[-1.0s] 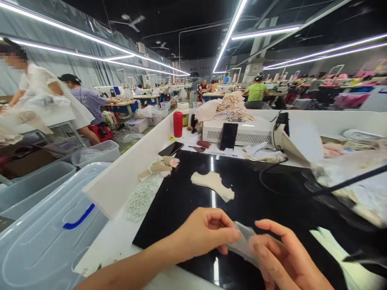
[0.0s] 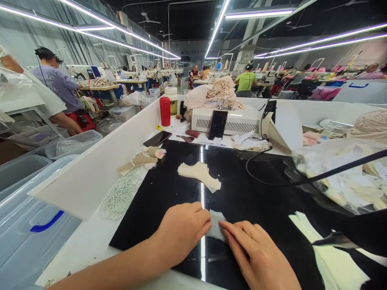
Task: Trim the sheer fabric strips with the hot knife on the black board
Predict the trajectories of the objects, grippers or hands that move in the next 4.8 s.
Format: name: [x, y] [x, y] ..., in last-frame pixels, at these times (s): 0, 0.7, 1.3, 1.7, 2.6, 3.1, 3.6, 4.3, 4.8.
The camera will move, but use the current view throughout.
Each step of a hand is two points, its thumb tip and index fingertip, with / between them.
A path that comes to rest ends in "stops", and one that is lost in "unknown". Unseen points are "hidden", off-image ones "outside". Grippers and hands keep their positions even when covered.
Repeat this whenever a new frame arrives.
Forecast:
sheer white fabric piece: [216, 224] [215, 224] [219, 220] [220, 220] [220, 220] [232, 243] stops
black corded hot knife: [365, 230] [365, 230] [365, 230] [365, 230] [365, 230] [365, 230] outside [318, 185] [315, 180]
left hand: [206, 222]/[204, 227] [204, 220]/[202, 226] [214, 232]/[219, 233] [219, 233]/[220, 233] [222, 234]/[220, 228] [227, 248]/[218, 235] [230, 257]/[223, 240] stops

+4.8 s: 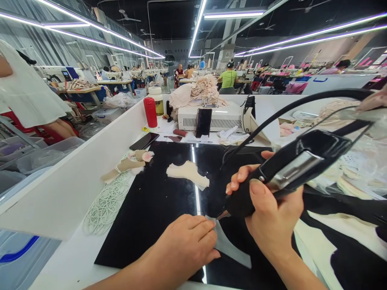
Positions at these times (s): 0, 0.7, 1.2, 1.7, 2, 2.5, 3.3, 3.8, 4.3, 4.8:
sheer white fabric piece: [222, 239] [222, 239] [222, 239] [222, 239] [222, 239] [222, 239] [220, 245] [191, 239] [189, 254] [189, 254]
black corded hot knife: [287, 172] [278, 170] [286, 170] [382, 218] [382, 221] outside [367, 219] [266, 188] [263, 191] [260, 190]
left hand: [223, 256]/[216, 238] [224, 255]/[217, 236] [224, 255]/[215, 239] [220, 250]/[216, 241] [220, 253]/[217, 241] [220, 253]/[216, 242] [211, 224]/[218, 220] [181, 242]/[184, 227] [185, 249]/[184, 243] [185, 247]/[185, 242]
right hand: [247, 175]/[263, 158] [240, 174]/[255, 156] [247, 174]/[262, 154] [328, 223]/[337, 188] [321, 221]/[334, 187] [337, 227]/[347, 190] [318, 229]/[333, 183] [218, 201]/[236, 177] [215, 203]/[233, 181] [213, 205]/[231, 182]

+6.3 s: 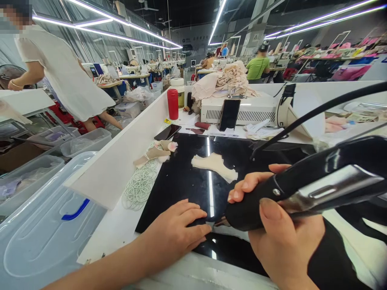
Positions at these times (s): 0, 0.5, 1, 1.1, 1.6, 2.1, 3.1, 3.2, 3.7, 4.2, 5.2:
sheer white fabric piece: [230, 230] [230, 230] [230, 230] [230, 230] [232, 234] [239, 231] [239, 231] [239, 231] [239, 231] [239, 231] [221, 211]
black corded hot knife: [305, 185] [300, 187] [297, 194] [297, 195] [336, 193] [344, 181] [337, 188] [342, 196] [338, 197] [332, 208] [368, 177]
left hand: [205, 235]/[210, 231] [208, 239]/[213, 233] [204, 226]/[207, 228] [204, 226]/[207, 228] [208, 234]/[213, 236] [222, 249]/[239, 220] [232, 265]/[242, 216] [233, 267]/[242, 216] [232, 267]/[244, 215] [233, 268]/[244, 215] [228, 228]/[231, 204]
right hand: [257, 193]/[270, 171] [252, 190]/[265, 173] [256, 197]/[266, 175] [254, 197]/[265, 175] [295, 185]/[315, 166] [290, 182]/[306, 167] [290, 189]/[305, 173] [298, 197]/[308, 177] [289, 196]/[301, 178] [285, 206]/[292, 186] [301, 174]/[323, 161]

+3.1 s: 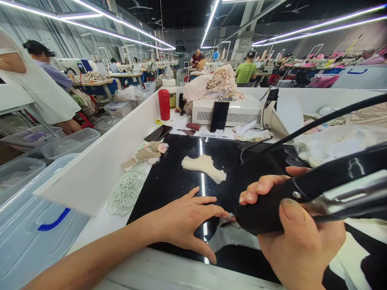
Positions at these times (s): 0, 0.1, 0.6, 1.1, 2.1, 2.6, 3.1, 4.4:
sheer white fabric piece: [229, 236] [229, 236] [229, 236] [229, 236] [211, 214] [210, 218] stops
black corded hot knife: [317, 190] [322, 199] [318, 200] [313, 212] [344, 180] [306, 174] [305, 174] [311, 212]
left hand: [221, 270]/[231, 217] [222, 272]/[231, 217] [222, 272]/[233, 217] [222, 273]/[233, 217] [218, 230]/[220, 206] [221, 253]/[223, 209] stops
right hand: [275, 192]/[288, 175] [282, 201]/[292, 179] [273, 200]/[285, 180] [270, 211]/[277, 189] [285, 177]/[304, 163] [262, 174]/[281, 160] [260, 175]/[278, 163] [270, 205]/[285, 182]

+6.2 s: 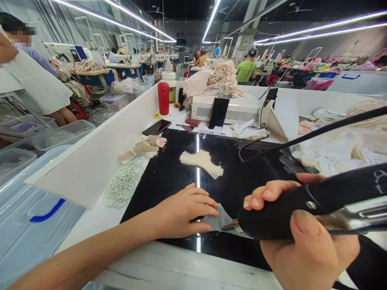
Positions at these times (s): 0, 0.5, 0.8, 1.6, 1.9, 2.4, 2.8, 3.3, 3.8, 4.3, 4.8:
black corded hot knife: [323, 205] [340, 196] [342, 208] [333, 226] [352, 232] hidden outside outside outside outside outside
left hand: [211, 234]/[221, 220] [210, 236]/[222, 227] [209, 245]/[222, 231] [210, 247]/[224, 233] [209, 248]/[223, 232] [207, 248]/[225, 233] [218, 254]/[225, 233] [217, 255]/[230, 238] [215, 254]/[228, 238] [214, 252]/[227, 236] [212, 246]/[224, 233]
right hand: [281, 201]/[301, 180] [294, 188]/[314, 173] [296, 200]/[309, 180] [284, 212]/[295, 190] [322, 224]/[321, 191] [301, 222]/[303, 192] [338, 202]/[352, 184] [314, 201]/[332, 185] [332, 199]/[357, 186] [336, 199]/[362, 187] [318, 198]/[333, 183]

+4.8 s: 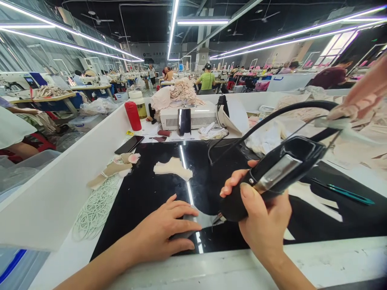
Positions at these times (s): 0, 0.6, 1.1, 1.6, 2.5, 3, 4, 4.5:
sheer white fabric piece: [203, 219] [195, 220] [190, 216] [176, 171] [176, 168] [172, 167] stops
black corded hot knife: [272, 177] [274, 154] [286, 158] stops
left hand: [193, 248]/[202, 231] [187, 214]/[189, 212] [187, 207]/[186, 209] [173, 168]/[171, 161] [172, 163]/[173, 157] [205, 201]/[211, 199] [267, 236]/[261, 228] [272, 247]/[265, 226]
right hand: [239, 180]/[250, 166] [258, 163]/[253, 169] [202, 207]/[196, 195] [185, 173]/[183, 177] [184, 191]/[181, 190] [276, 219]/[270, 214] [282, 220]/[274, 226] [287, 217]/[282, 220]

